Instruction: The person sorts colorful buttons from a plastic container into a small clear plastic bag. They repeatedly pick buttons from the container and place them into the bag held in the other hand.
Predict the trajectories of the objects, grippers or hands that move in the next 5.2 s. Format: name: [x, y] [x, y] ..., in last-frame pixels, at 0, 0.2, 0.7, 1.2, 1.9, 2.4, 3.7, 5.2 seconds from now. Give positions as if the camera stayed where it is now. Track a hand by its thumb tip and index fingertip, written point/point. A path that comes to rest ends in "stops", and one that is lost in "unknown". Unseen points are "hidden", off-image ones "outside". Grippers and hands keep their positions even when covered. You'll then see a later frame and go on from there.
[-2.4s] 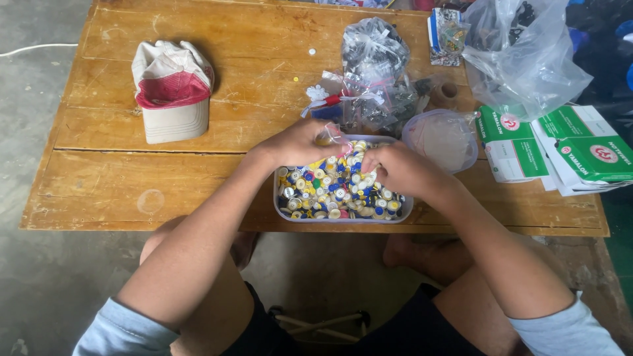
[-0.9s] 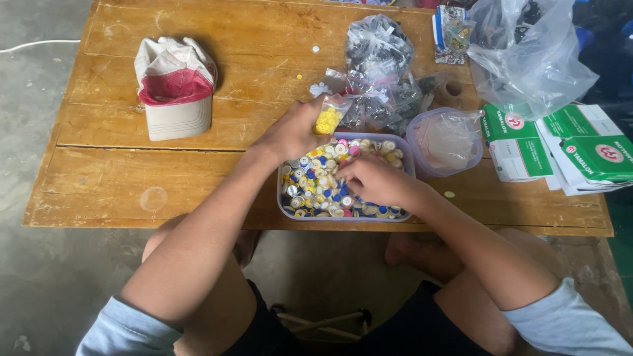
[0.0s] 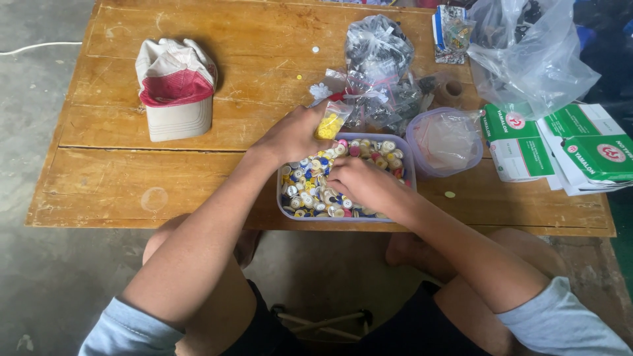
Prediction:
small clear bag of yellow buttons: [331, 123] [331, 125] [329, 121] [329, 123] [331, 123] [330, 125] [333, 144] [315, 114]
left hand: [332, 148]/[331, 112] [334, 149]/[329, 118] [332, 148]/[329, 114] [332, 147]/[329, 118] [333, 149]/[328, 117] [331, 149]/[328, 115] [342, 174]/[345, 147] [323, 113]/[312, 101]
right hand: [334, 184]/[330, 186] [336, 175]/[334, 177] [319, 183]/[305, 181] [317, 186]/[314, 188] [320, 192]/[316, 187] [322, 201]/[321, 194] [346, 156]/[340, 150] [348, 122]/[342, 115]

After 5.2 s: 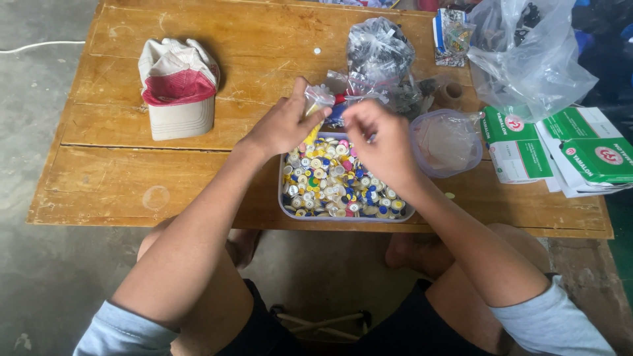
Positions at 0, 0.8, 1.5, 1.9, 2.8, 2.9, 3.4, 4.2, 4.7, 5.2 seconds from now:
small clear bag of yellow buttons: [315, 115] [319, 124] [321, 127] [320, 133] [349, 155] [354, 145] [356, 136] [355, 133] [357, 130] [343, 110]
left hand: [323, 115]/[313, 102] [331, 127]/[320, 106] [332, 133]/[321, 113] [333, 135]/[326, 122] [362, 151]/[360, 146] [362, 159]/[364, 141] [367, 157]/[371, 143] [357, 159]/[342, 160] [371, 149]/[354, 156] [346, 124]/[339, 136]
right hand: [348, 123]/[343, 116] [322, 188]/[311, 186] [325, 181]/[312, 185] [324, 168]/[318, 166] [358, 140]/[358, 140] [362, 141]/[358, 137] [365, 132]/[369, 129] [362, 133]/[367, 127] [367, 125]/[366, 121] [364, 141]/[365, 135]

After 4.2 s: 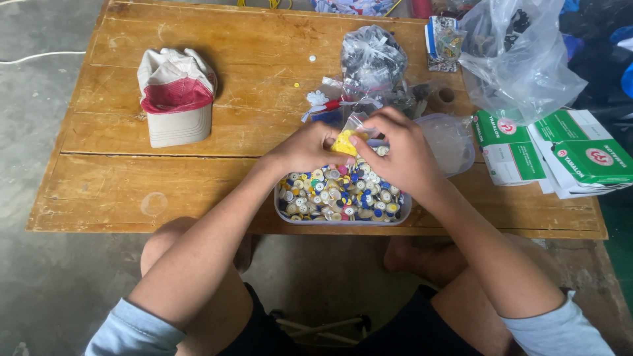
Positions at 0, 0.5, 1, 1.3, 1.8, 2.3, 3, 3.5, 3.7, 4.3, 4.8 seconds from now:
small clear bag of yellow buttons: [348, 138] [350, 135] [336, 115] [331, 118] [331, 117] [328, 116] [325, 117] stops
left hand: [351, 163]/[337, 165] [364, 154]/[347, 161] [340, 130]/[333, 141] [337, 131]/[338, 120] [334, 128]/[329, 127] [329, 127]/[325, 127] [327, 130]/[318, 133] [328, 132]/[317, 136] [329, 131]/[319, 135] [326, 127]/[318, 131] [327, 129]/[319, 126]
right hand: [355, 138]/[360, 132] [360, 130]/[358, 126] [357, 146]/[359, 140] [343, 172]/[336, 162] [326, 174]/[315, 163] [326, 173]/[327, 175] [320, 169]/[320, 168] [325, 165]/[318, 165] [329, 161]/[321, 160] [334, 171]/[327, 170] [336, 171]/[330, 169]

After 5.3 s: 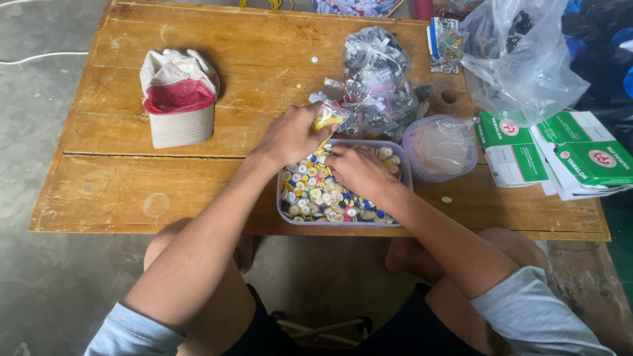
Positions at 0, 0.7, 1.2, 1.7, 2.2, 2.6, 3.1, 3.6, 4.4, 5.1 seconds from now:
small clear bag of yellow buttons: [328, 119] [329, 120] [329, 121] [329, 121] [327, 124] [327, 121] [326, 124] [324, 139] [323, 142] [323, 149]
left hand: [331, 131]/[323, 126] [332, 133]/[325, 127] [334, 134]/[327, 129] [331, 131]/[323, 127] [331, 139]/[326, 135] [329, 136]/[325, 127] [330, 134]/[322, 128] [325, 151]/[317, 143] [324, 153]/[316, 143] [328, 160]/[323, 147]
right hand: [336, 171]/[330, 168] [330, 175]/[326, 169] [319, 185]/[317, 174] [322, 175]/[318, 173] [323, 173]/[318, 170] [331, 176]/[329, 177] [327, 182]/[323, 182] [345, 172]/[340, 172] [350, 173]/[351, 176] [353, 149]/[345, 144]

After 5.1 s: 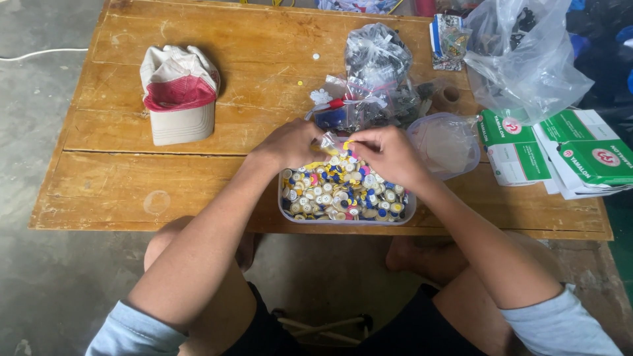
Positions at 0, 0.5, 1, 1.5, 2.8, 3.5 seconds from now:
small clear bag of yellow buttons: [323, 148] [332, 147] [334, 148] [333, 146] [335, 110] [312, 117]
left hand: [328, 159]/[324, 146] [334, 162]/[329, 151] [338, 156]/[335, 153] [345, 151]/[343, 148] [323, 165]/[315, 157] [318, 173]/[319, 159]
right hand: [353, 148]/[346, 143] [346, 142]/[338, 135] [350, 138]/[344, 135] [352, 134]/[342, 125] [353, 106]/[348, 98] [340, 115]/[336, 108]

